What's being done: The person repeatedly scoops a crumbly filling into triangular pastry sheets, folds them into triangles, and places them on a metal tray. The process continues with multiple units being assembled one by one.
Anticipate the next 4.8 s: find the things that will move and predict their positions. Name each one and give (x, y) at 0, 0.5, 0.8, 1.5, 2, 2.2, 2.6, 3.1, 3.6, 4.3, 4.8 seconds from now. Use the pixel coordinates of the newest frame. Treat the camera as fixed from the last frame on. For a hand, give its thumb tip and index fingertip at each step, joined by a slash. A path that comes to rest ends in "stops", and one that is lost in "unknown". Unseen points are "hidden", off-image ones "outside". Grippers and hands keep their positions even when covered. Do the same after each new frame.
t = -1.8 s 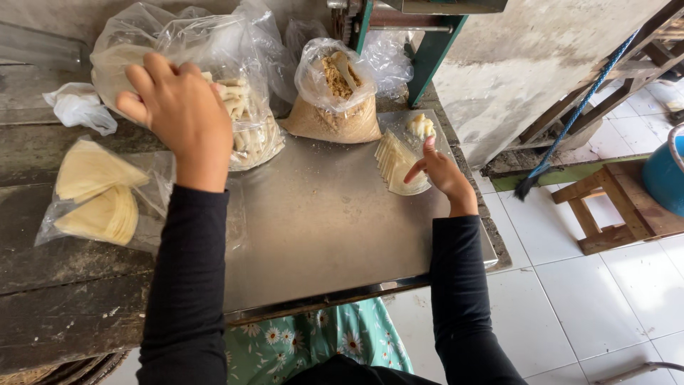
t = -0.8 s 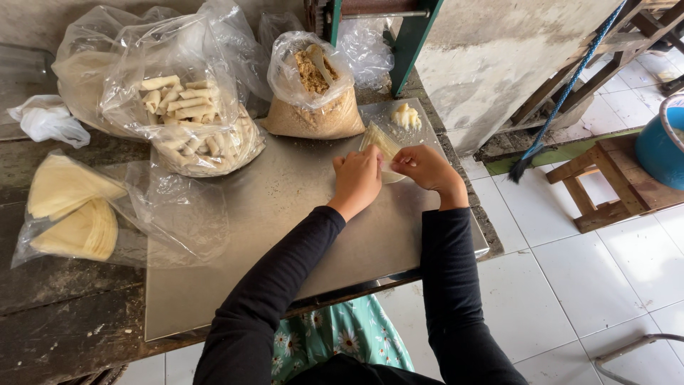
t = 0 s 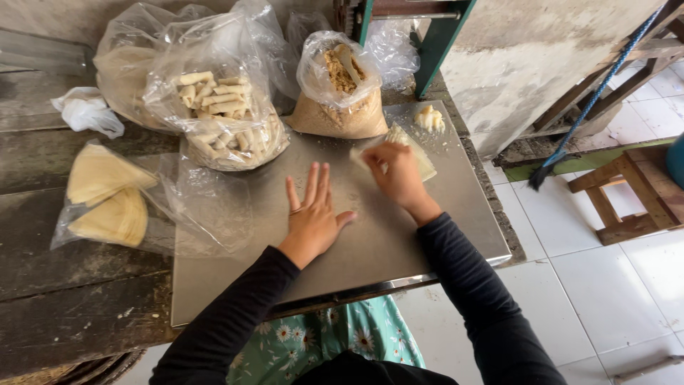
small wooden spoon: (349, 64) (349, 64) (349, 64) (344, 51) (335, 46) (344, 41) (356, 61) (361, 62) (377, 54) (368, 183) (362, 189)
triangular pastry sheet: (369, 156) (349, 190) (349, 190) (349, 190) (347, 186) (347, 189) stops
left hand: (353, 213)/(326, 182) (329, 179)/(319, 181) (335, 191)/(321, 189) (331, 193)/(320, 193) (334, 189)/(325, 186) (333, 188)/(325, 184) (329, 188)/(324, 183) (329, 188)/(324, 182) stops
right hand: (370, 159)/(367, 156) (356, 159)/(358, 159) (368, 70)/(377, 71) (366, 61)/(368, 57) (339, 27)/(341, 28) (358, 15)/(359, 21) (381, 28)/(378, 37) (378, 33)/(377, 41) (411, 34)/(400, 39) (396, 166)/(387, 169) (387, 188)/(382, 186)

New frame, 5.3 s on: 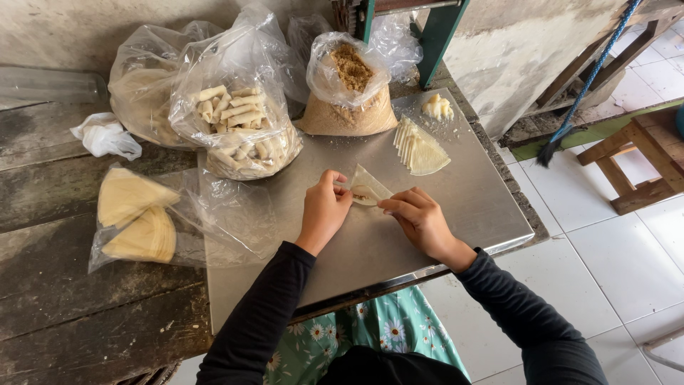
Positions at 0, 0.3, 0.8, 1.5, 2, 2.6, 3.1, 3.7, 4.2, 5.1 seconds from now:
small wooden spoon: (367, 196) (375, 198) (380, 195) (354, 67) stops
left hand: (350, 192)/(343, 180) (348, 192)/(342, 180) (349, 192)/(343, 180) (351, 193)/(349, 179) (359, 195)/(353, 182) (361, 195)/(357, 187) (361, 195)/(355, 191) (363, 201)/(357, 196) (360, 195)/(356, 194) (360, 192)/(355, 189)
right hand: (390, 213)/(382, 203) (403, 217)/(394, 208) (404, 211)/(399, 202) (371, 85)/(376, 60) (386, 193)/(392, 186) (385, 192)/(390, 189) (371, 198)/(373, 185) (369, 207)/(363, 195) (366, 195)/(367, 193) (364, 185)/(368, 181)

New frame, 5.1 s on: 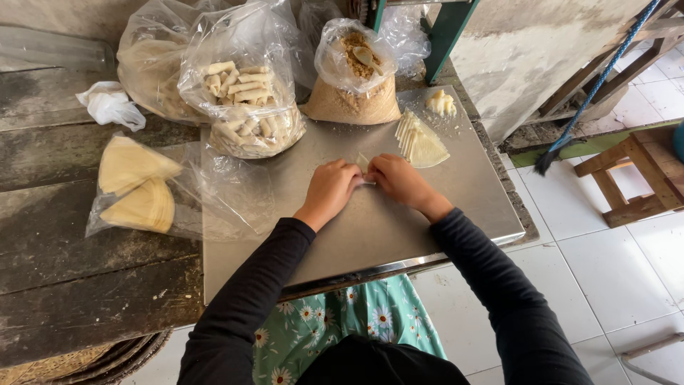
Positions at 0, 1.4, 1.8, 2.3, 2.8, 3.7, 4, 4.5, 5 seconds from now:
triangular pastry sheet: (363, 174) (361, 170) (362, 174) (361, 161) (364, 160) hidden hidden hidden hidden
triangular pastry sheet: hidden hidden hidden hidden hidden (421, 142) (420, 142) (426, 140) (442, 104)
left hand: (362, 182)/(357, 179) (358, 169)/(356, 169) (360, 174)/(356, 173) (350, 154)/(348, 143) (367, 169)/(360, 159) (389, 144)/(392, 144) (412, 167)/(413, 167) (416, 155)/(418, 148) (399, 168)/(402, 156)
right hand: (367, 176)/(371, 172) (365, 168)/(369, 165) (366, 173)/(368, 170) (362, 150)/(369, 144) (401, 132)/(402, 133) (424, 166)/(425, 160) (426, 168)/(428, 161) (432, 137)/(434, 136) (437, 99)/(437, 99)

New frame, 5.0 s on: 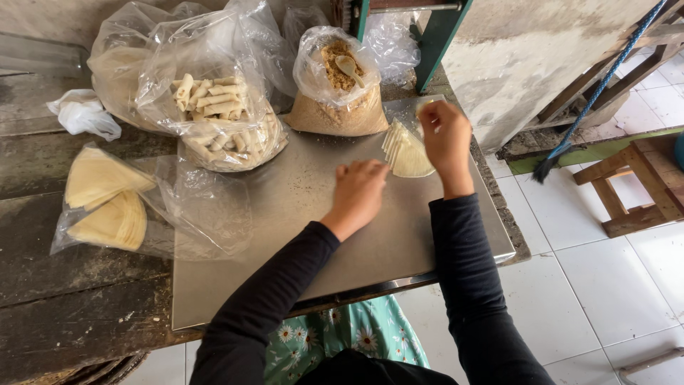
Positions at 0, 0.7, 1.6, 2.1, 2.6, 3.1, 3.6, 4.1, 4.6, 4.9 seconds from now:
small wooden spoon: (347, 66) (347, 66) (346, 52) (345, 56) (359, 58) (384, 64) (376, 177) (362, 195) (371, 193) (385, 145)
triangular pastry sheet: (427, 115) (353, 188) stops
left hand: (383, 182)/(386, 169) (336, 191)/(322, 189) (336, 186)/(330, 184) (333, 189)/(330, 180) (335, 188)/(330, 179) stops
right hand: (422, 110)/(422, 111) (362, 137)/(365, 132) (350, 47)/(349, 41) (348, 36)/(347, 38) (387, 35)/(373, 44) (433, 52)/(417, 56) (410, 166)/(398, 167) (387, 206)/(377, 197) (400, 214)/(392, 206) (423, 159)/(413, 153)

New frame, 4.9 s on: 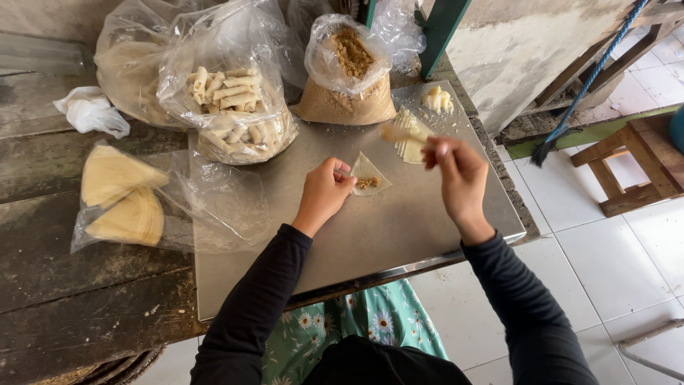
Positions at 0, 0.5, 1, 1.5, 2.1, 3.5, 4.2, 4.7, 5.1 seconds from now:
small wooden spoon: (401, 134) (356, 56) stops
left hand: (353, 179)/(347, 172) (357, 181)/(351, 170) (358, 181)/(355, 172) (359, 183)/(358, 181) (365, 188)/(355, 181) (363, 175)/(354, 173) (356, 166)/(356, 166) (355, 169)/(356, 170) (349, 162)/(345, 152)
right hand: (440, 146)/(430, 141) (378, 118)/(382, 103) (384, 181)/(391, 179) (371, 184)/(371, 174) (368, 185)/(363, 180) (368, 173)/(373, 171) (369, 165)/(370, 162) (368, 169)/(370, 163) (364, 161)/(370, 150)

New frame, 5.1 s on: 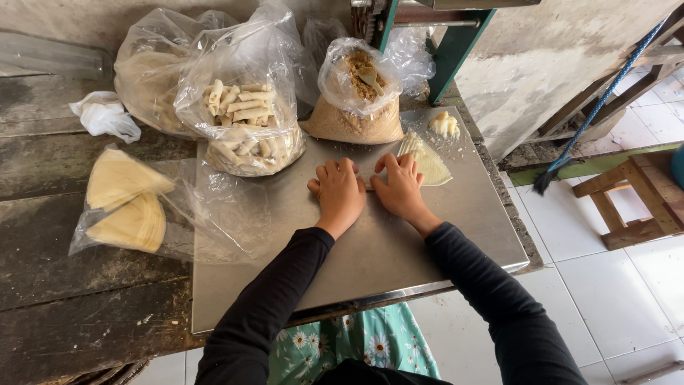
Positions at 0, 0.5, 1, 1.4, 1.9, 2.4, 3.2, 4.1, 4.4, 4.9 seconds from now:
small wooden spoon: (371, 78) (371, 78) (371, 78) (371, 78) (371, 78) (371, 78) (369, 79) (366, 62) (366, 61) (374, 67)
triangular pastry sheet: (369, 186) (368, 178) (364, 147) hidden hidden hidden hidden hidden hidden hidden
triangular pastry sheet: hidden hidden hidden (423, 158) (435, 158) (378, 188) (373, 192) stops
left hand: (357, 181)/(353, 171) (365, 173)/(359, 171) (365, 151)/(353, 151) (239, 84)/(218, 73) (417, 193)/(423, 184) (358, 178)/(358, 176) (362, 196)/(353, 185) stops
right hand: (372, 180)/(379, 170) (388, 149)/(395, 148) (415, 186)/(422, 178) (417, 182)/(422, 178) (445, 143)/(446, 141) (375, 182)/(371, 177) (384, 102)/(370, 97) (371, 59)/(366, 53) (370, 65)/(367, 59) (383, 51)/(386, 52)

